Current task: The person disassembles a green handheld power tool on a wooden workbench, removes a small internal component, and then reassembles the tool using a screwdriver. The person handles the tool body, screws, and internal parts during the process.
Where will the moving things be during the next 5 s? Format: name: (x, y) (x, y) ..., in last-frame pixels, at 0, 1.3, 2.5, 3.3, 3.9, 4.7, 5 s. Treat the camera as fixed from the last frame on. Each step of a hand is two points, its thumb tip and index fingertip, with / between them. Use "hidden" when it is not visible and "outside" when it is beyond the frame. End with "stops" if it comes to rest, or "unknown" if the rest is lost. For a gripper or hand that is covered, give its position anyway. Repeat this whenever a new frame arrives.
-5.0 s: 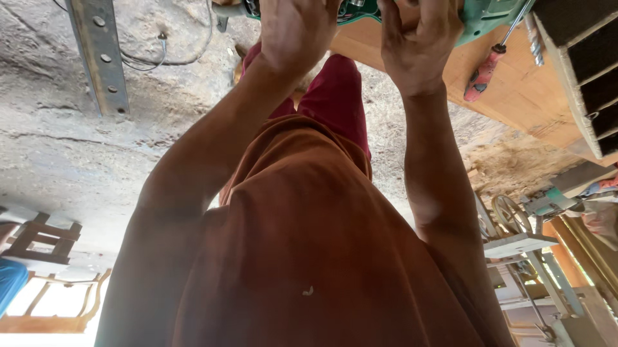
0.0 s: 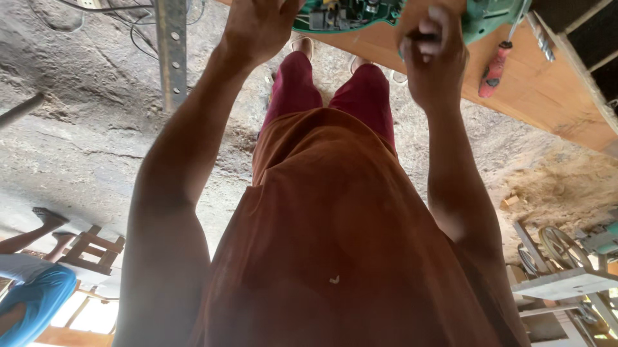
red-handled screwdriver: (500, 58) (351, 74) (304, 39) hidden hidden hidden hidden
opened green drill body with exposed motor: hidden (361, 8) outside outside outside outside outside
right hand: (410, 42)/(432, 13) (361, 94)/(361, 74) (298, 71)/(298, 20) (287, 79)/(295, 42) (272, 90)/(287, 33) (289, 58)/(272, 35) (282, 59)/(300, 46)

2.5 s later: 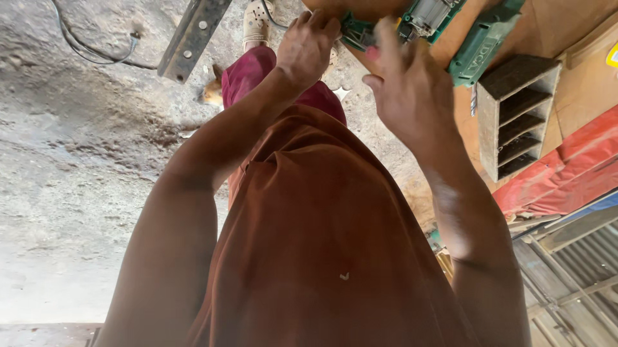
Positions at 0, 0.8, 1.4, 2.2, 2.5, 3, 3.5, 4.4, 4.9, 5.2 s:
red-handled screwdriver: (373, 53) hidden hidden hidden hidden hidden hidden (402, 55) (391, 54) (391, 56)
opened green drill body with exposed motor: (420, 21) (418, 26) (421, 38) (425, 36) (423, 35) (413, 31) (432, 32) (421, 23) stops
black power cord with rubber sleeve: (270, 17) hidden hidden hidden hidden hidden hidden (339, 31) stops
left hand: (332, 34)/(329, 31) (340, 34)/(341, 33) (341, 46)/(340, 32) (347, 28)/(340, 27) (338, 25)/(335, 24) (339, 30)/(337, 32) (342, 26)/(346, 27) (353, 34)/(341, 30) unknown
right hand: (368, 78)/(384, 37) (354, 83)/(374, 53) (337, 88)/(373, 44) (365, 64)/(365, 41) (357, 64)/(375, 58) (358, 87)/(376, 37) (384, 69)/(384, 44) (407, 63)/(411, 57) (398, 67)/(402, 57) (395, 67)/(398, 58)

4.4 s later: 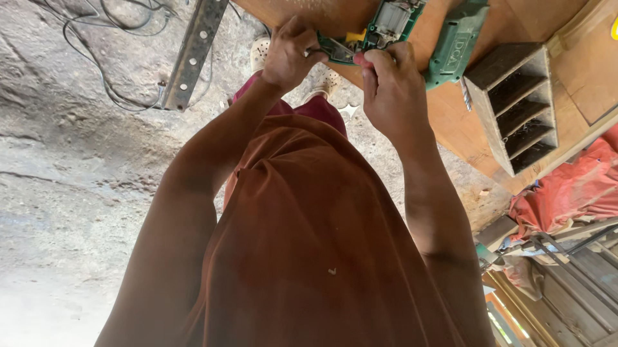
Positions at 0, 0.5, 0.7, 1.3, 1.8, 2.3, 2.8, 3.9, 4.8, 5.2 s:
red-handled screwdriver: (362, 61) (350, 61) (350, 62) (348, 60) (339, 49) (330, 40) (321, 28) hidden (330, 43) (334, 44)
opened green drill body with exposed motor: (386, 32) (385, 32) (384, 32) (388, 29) (395, 14) outside outside outside outside outside
black power cord with rubber sleeve: (314, 51) (313, 49) (313, 48) (312, 46) (293, 38) (275, 31) (253, 23) stops
right hand: (364, 66)/(366, 61) (356, 71)/(356, 61) (354, 72)/(353, 63) (347, 74)/(350, 51) (323, 60)/(330, 53) (319, 46)/(318, 41) (319, 36)/outside (323, 39)/(334, 13) (338, 50)/(331, 10) (332, 56)/(340, 23)

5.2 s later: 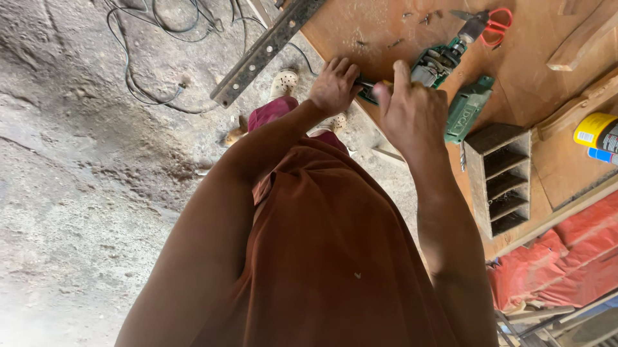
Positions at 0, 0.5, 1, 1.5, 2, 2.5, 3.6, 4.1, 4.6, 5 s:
red-handled screwdriver: (380, 89) (379, 87) (378, 91) (396, 88) hidden hidden hidden hidden hidden hidden
opened green drill body with exposed motor: (430, 69) (436, 64) (431, 72) (432, 71) (412, 95) (406, 102) (401, 106) (401, 107) (399, 110) (400, 114)
black power cord with rubber sleeve: (305, 60) (305, 60) (305, 60) (305, 60) (339, 92) (343, 97) (329, 96) (328, 97) (331, 102) (331, 107)
left hand: (360, 88)/(357, 72) (341, 85)/(349, 76) (345, 89)/(346, 83) (343, 91)/(344, 83) (346, 95)/(349, 81) (344, 99)/(344, 94) (333, 96)/(330, 94) (330, 91)/(323, 102) (332, 99)/(335, 99) (339, 108)/(336, 109)
right hand: (376, 98)/(390, 75) (383, 90)/(384, 74) (380, 98)/(380, 73) (403, 94)/(412, 68) (372, 114)/(381, 100) (353, 102)/(364, 94) (356, 97)/(358, 101) (357, 97)/(358, 100) (356, 103)/(361, 98) (356, 107)/(360, 103)

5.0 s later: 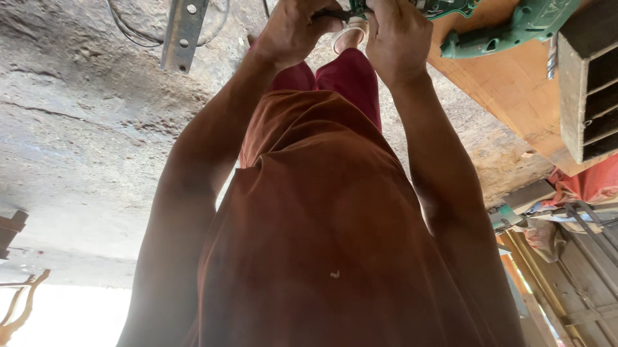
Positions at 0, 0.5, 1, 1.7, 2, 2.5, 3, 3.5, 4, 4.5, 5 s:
red-handled screwdriver: hidden hidden hidden hidden (404, 25) (408, 25) (396, 42) hidden hidden hidden (406, 87)
opened green drill body with exposed motor: (439, 7) (440, 9) (444, 8) (367, 20) (374, 24) (376, 28) (447, 12) (447, 16) (445, 14) (437, 18) (409, 28)
black power cord with rubber sleeve: (333, 14) (330, 15) (337, 14) hidden hidden hidden (364, 36) (364, 38) (350, 36) (338, 35) (338, 42)
left hand: (341, 17)/(338, 18) (329, 17)/(322, 24) (340, 17)/(340, 20) (350, 19)/(347, 28) (355, 18)/(354, 21) (361, 24)/(361, 23) (363, 31)/(362, 35) (358, 38)/(358, 39) (344, 33)/(343, 39) (325, 40)/(324, 38) (325, 50)/(328, 50)
right hand: (368, 9)/(371, 3) (370, 9)/outside (377, 14)/(380, 5) (374, 17)/(382, 16) (393, 21)/(393, 22) (400, 25)/(396, 26) (380, 26)/(374, 26) (380, 35)/(373, 35) (375, 32)/(368, 35) (371, 43)/(371, 36) (392, 74)/(394, 72)

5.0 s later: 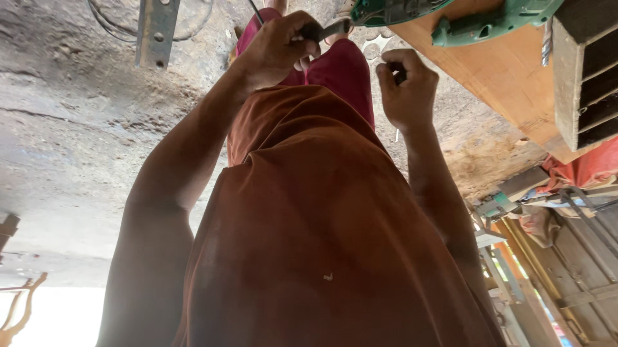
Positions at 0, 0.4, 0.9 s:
red-handled screwdriver: (399, 77) (394, 68) (417, 62)
black power cord with rubber sleeve: (326, 31) (330, 43) (354, 37)
left hand: (313, 40)/(316, 39) (326, 50)/(345, 27) (354, 43)/(370, 27)
right hand: (383, 64)/(385, 61) (375, 56)/(378, 54) (397, 43)/(410, 39)

